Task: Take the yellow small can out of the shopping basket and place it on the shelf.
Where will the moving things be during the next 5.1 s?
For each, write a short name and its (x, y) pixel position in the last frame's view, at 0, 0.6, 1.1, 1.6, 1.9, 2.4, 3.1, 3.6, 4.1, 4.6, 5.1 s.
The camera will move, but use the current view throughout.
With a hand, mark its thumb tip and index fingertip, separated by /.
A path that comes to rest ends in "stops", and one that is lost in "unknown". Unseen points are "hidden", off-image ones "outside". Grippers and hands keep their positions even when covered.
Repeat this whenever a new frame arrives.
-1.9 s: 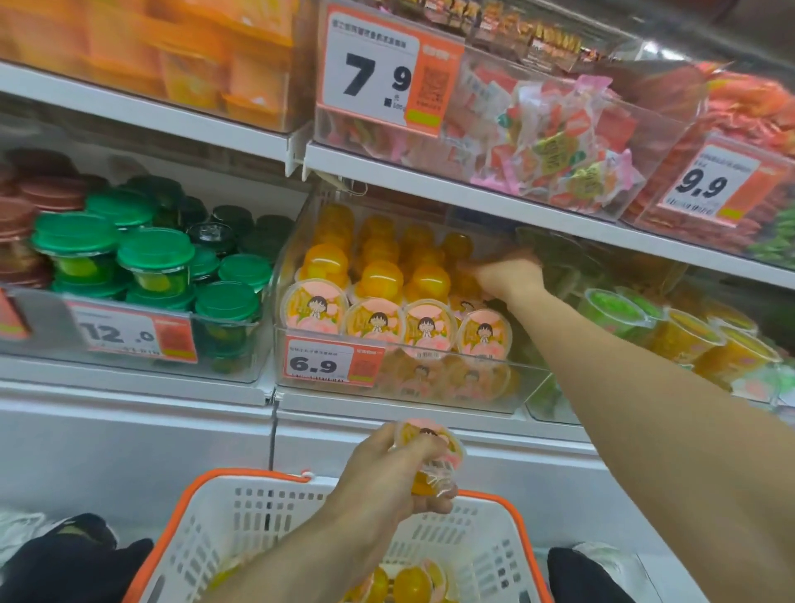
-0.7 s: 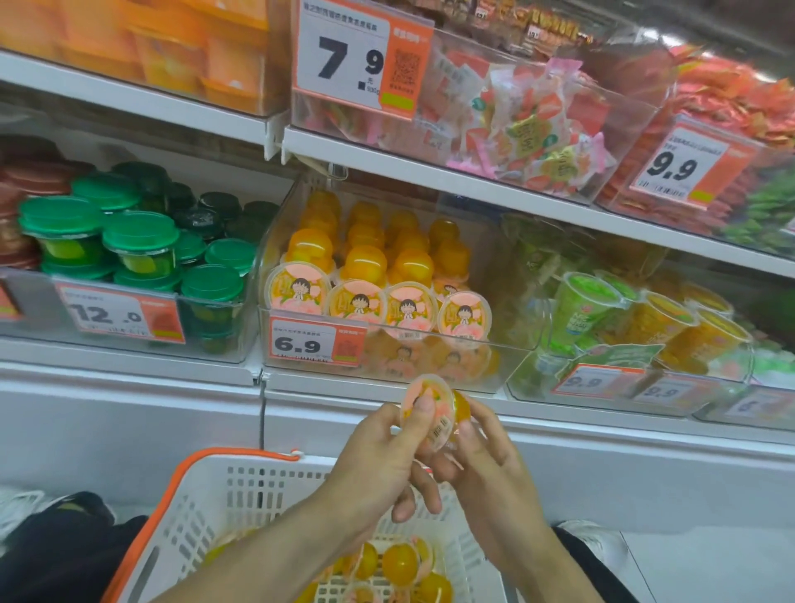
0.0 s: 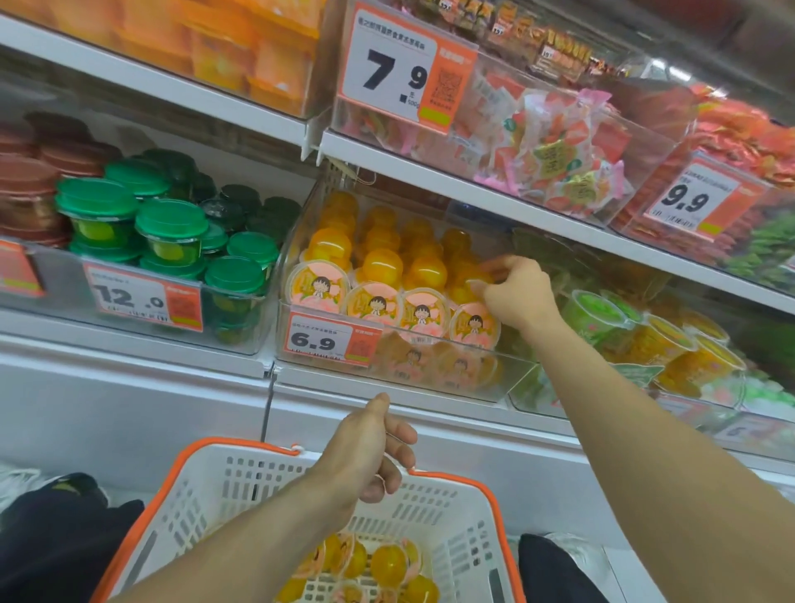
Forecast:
yellow jelly cup with cartoon lid: (349, 594) (349, 594) (349, 594) (341, 601) outside (478, 474) (545, 292) (504, 256) hidden hidden hidden
yellow jelly cup with cartoon lid: (289, 589) (289, 589) (289, 589) (260, 575) outside outside (485, 378) (467, 373) (459, 370) (465, 361) (493, 351)
left hand: (381, 396)/(411, 439) (381, 427)/(393, 457) outside/(238, 536) outside/(229, 558) outside (419, 439)/(417, 485) (438, 320)/(449, 350) (438, 321)/(437, 339) (429, 325)/(431, 348) (418, 313)/(433, 351) (488, 332)/(484, 335)
right hand: (471, 279)/(482, 264) (515, 296)/(506, 293) outside/(354, 586) outside/(347, 580) outside (429, 500)/(440, 407) (520, 309)/(529, 269) (495, 266)/(491, 245) (488, 253)/(484, 264) (501, 261)/(491, 258) (508, 340)/(509, 325)

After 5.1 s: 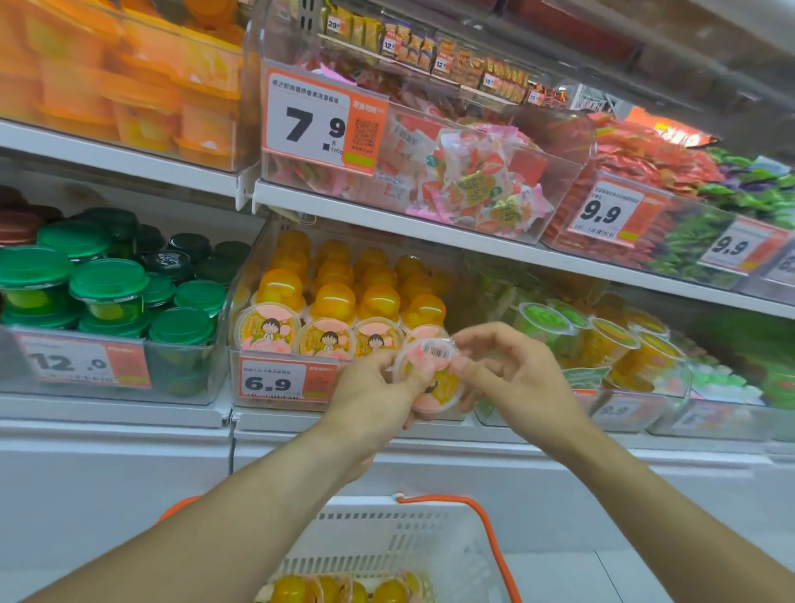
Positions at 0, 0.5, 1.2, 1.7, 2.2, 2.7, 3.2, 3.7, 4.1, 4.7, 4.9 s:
yellow jelly cup with cartoon lid: (431, 377) (435, 403) (443, 388) (459, 288) (446, 299) hidden hidden hidden hidden hidden hidden
yellow jelly cup with cartoon lid: outside outside outside outside outside outside outside outside outside (342, 542) (362, 471)
yellow jelly cup with cartoon lid: outside outside outside outside outside outside outside outside outside outside (322, 548)
left hand: (435, 356)/(434, 358) (431, 383)/(446, 365) (424, 378)/(428, 364) (399, 364)/(406, 357) (390, 368)/(400, 365) (380, 379)/(394, 377) (291, 584)/(287, 575) outside outside (327, 545)/(336, 601) (368, 473)/(363, 507)
right hand: (454, 361)/(454, 346) (452, 396)/(455, 380) (467, 391)/(482, 386) (459, 284)/(478, 295) (449, 297)/(449, 309) (467, 311)/(459, 295) (384, 528)/(383, 509) outside outside (361, 560)/(368, 565) (375, 497)/(379, 516)

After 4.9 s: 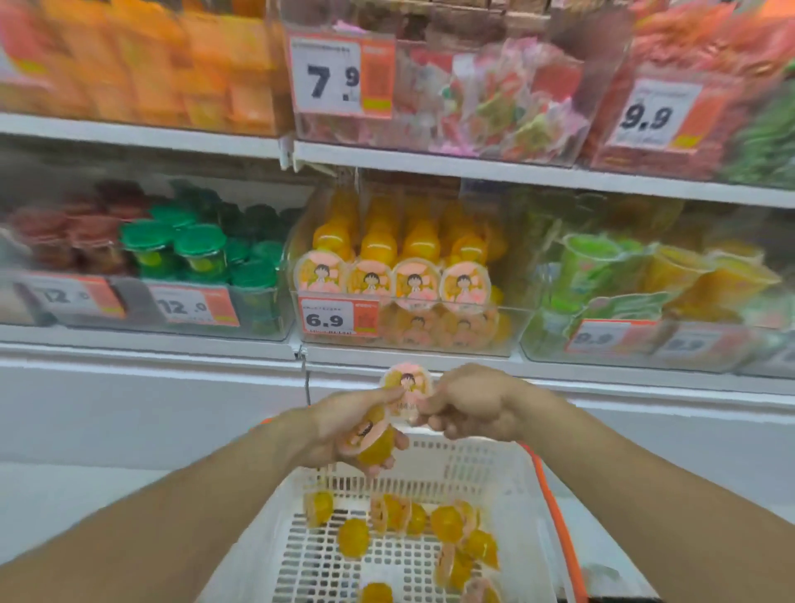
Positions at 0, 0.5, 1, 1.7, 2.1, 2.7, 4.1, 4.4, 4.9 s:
yellow jelly cup with cartoon lid: (406, 389) (445, 329) (506, 237) (493, 240) (495, 251) (495, 251) hidden hidden hidden
yellow jelly cup with cartoon lid: (370, 441) (387, 365) (422, 355) (417, 353) (417, 354) (443, 346) (504, 269) (499, 280) (504, 286)
left hand: (408, 387)/(409, 419) (443, 326)/(448, 342) (436, 317)/(451, 348) (425, 318)/(435, 331) (423, 316)/(435, 328) (436, 324)/(447, 333) (435, 332)/(458, 285) (436, 333)/(458, 284) (443, 325)/(454, 269)
right hand: (417, 408)/(419, 422) (447, 306)/(453, 313) (519, 222)/(537, 229) (504, 243)/(505, 244) (496, 247)/(498, 251) (510, 268)/(491, 245) (511, 245)/(510, 253) (494, 268)/(498, 255) (508, 271)/(518, 267)

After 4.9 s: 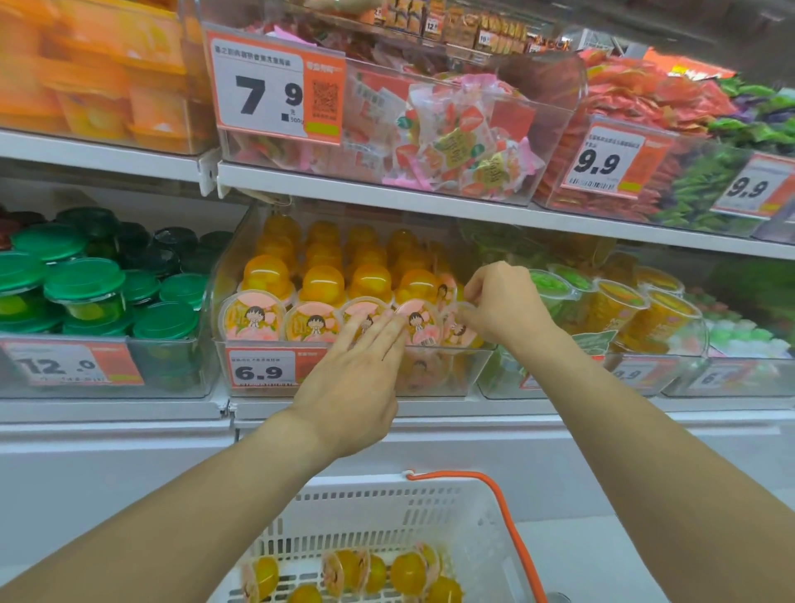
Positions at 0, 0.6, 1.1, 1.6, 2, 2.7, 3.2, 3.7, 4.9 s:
yellow jelly cup with cartoon lid: hidden hidden hidden hidden hidden outside outside outside (315, 254)
yellow jelly cup with cartoon lid: hidden hidden hidden hidden hidden outside outside outside (246, 367)
left hand: (401, 379)/(412, 314) (384, 385)/(398, 327) (387, 382)/(406, 320) (362, 387)/(389, 324) (374, 377)/(393, 311) (334, 570)/(325, 572) outside (318, 573)/outside (249, 298)/(278, 307)
right hand: (465, 312)/(475, 307) (470, 316)/(473, 294) (461, 301)/(450, 289) (418, 310)/(425, 296) (424, 309)/(428, 300) (407, 580)/(395, 559) outside/(425, 585) outside/(380, 592) (332, 260)/(342, 267)

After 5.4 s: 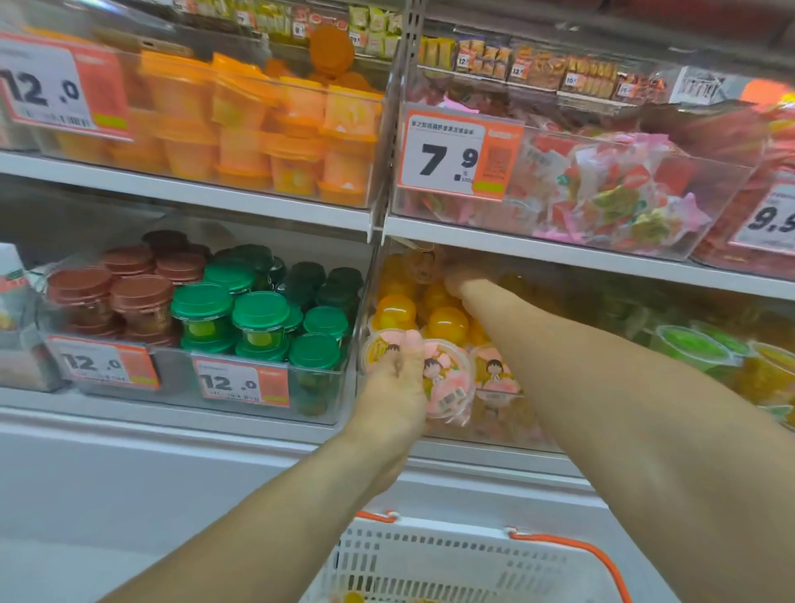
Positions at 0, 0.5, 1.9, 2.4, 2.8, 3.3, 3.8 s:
yellow jelly cup with cartoon lid: (438, 280) (427, 264) stops
yellow jelly cup with cartoon lid: (411, 376) (422, 352) (471, 271) stops

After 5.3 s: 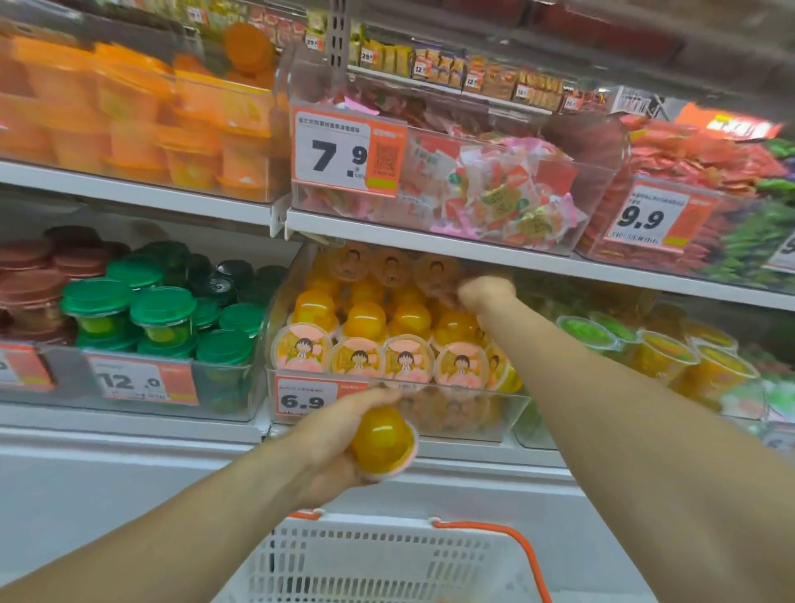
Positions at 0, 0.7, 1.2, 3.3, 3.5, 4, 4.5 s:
yellow jelly cup with cartoon lid: (384, 441) (386, 407) (409, 366) (472, 275) (472, 275) hidden hidden
left hand: (405, 392)/(403, 387) (400, 371)/(406, 362) (455, 389)/(445, 343) (373, 396)/(389, 367) (389, 432)/(396, 439) outside outside
right hand: (472, 277)/(471, 276) (445, 311)/(442, 312) (431, 381)/(429, 360) (494, 300)/(497, 290) (495, 344)/(478, 331) outside outside

